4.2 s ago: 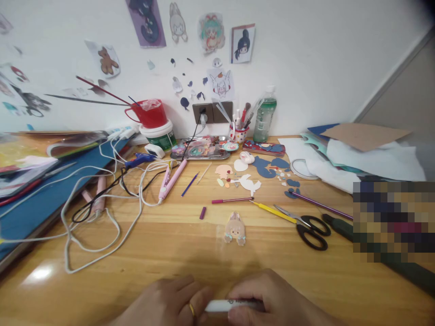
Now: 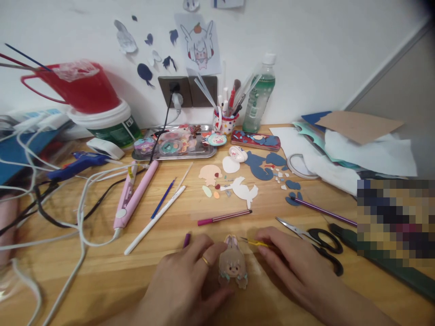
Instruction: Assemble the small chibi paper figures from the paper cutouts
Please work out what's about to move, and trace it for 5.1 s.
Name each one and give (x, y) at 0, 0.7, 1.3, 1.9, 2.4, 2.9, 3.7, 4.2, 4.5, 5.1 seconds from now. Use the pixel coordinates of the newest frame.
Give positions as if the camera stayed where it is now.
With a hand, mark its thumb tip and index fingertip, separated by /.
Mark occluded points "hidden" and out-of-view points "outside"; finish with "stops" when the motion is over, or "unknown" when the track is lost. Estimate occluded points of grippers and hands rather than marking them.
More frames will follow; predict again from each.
yellow craft knife: (262, 244) (251, 254) (250, 256) (253, 246) hidden hidden hidden hidden hidden hidden
left hand: (223, 281)/(228, 246) (224, 278)/(235, 243) (226, 273)/(235, 245) (222, 275)/(241, 254) (231, 290)/(241, 266) (233, 287)/(242, 262) (227, 290)/(241, 271) stops
right hand: (264, 247)/(255, 244) (261, 252)/(257, 258) (262, 255)/(258, 262) (261, 246)/(256, 249) (260, 255)/(250, 250) stops

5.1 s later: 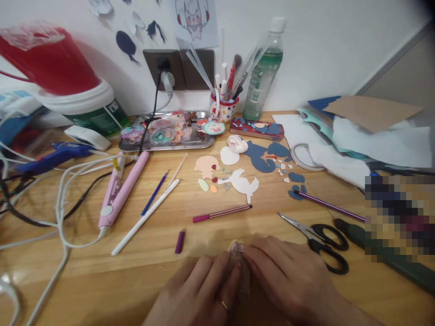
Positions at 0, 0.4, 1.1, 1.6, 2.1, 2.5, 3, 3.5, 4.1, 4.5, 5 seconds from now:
right hand: (258, 256)/(248, 250) (258, 252)/(250, 248) (257, 254)/(249, 251) (259, 257)/(248, 252) (259, 258)/(247, 252) (259, 261)/(245, 256) (255, 261)/(242, 256) (253, 260)/(242, 257) (254, 257)/(243, 253) stops

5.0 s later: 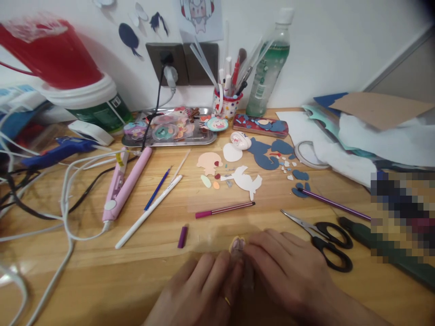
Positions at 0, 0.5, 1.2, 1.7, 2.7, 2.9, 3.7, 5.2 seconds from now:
right hand: (257, 254)/(245, 249) (257, 256)/(244, 251) (255, 255)/(242, 250) (256, 247)/(247, 244) (259, 252)/(249, 247) (257, 256)/(248, 250) (262, 245)/(255, 243) (259, 251)/(250, 247)

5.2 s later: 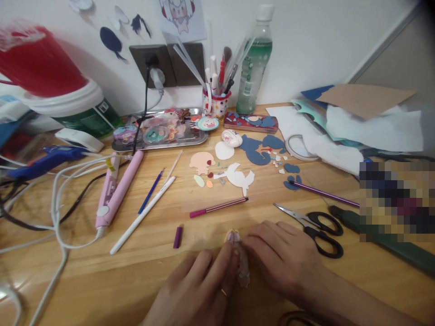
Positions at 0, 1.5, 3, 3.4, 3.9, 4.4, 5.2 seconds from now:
beige-haired chibi paper figure: (239, 256) (230, 247) (231, 250) (231, 250) (231, 250) (231, 253) (231, 254)
left hand: (215, 281)/(236, 255) (225, 267)/(233, 250) (231, 272)/(234, 252) (230, 273)/(234, 251) (230, 274)/(234, 252) (230, 270)/(230, 250) (227, 262)/(230, 240)
right hand: (253, 244)/(244, 241) (257, 240)/(246, 237) (257, 245)/(248, 240) (258, 243)/(248, 241) (257, 245)/(247, 243) (256, 248)/(246, 247) (255, 253)/(244, 252)

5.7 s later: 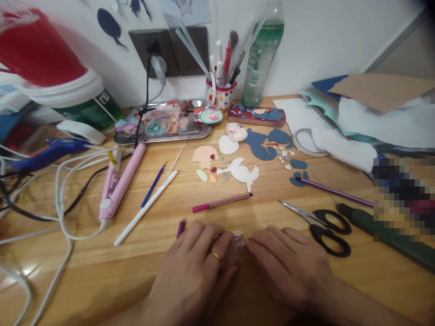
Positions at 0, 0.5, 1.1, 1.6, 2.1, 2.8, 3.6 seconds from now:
left hand: (230, 257)/(234, 235) (230, 259)/(234, 236) (230, 258)/(233, 235) (230, 259)/(234, 234) (230, 259)/(234, 235) (232, 257)/(234, 234) (241, 283)/(239, 245)
right hand: (259, 251)/(249, 247) (256, 251)/(248, 247) (256, 250)/(247, 247) (256, 252)/(248, 251) (256, 250)/(248, 248) (259, 244)/(252, 244) (258, 234)/(254, 235)

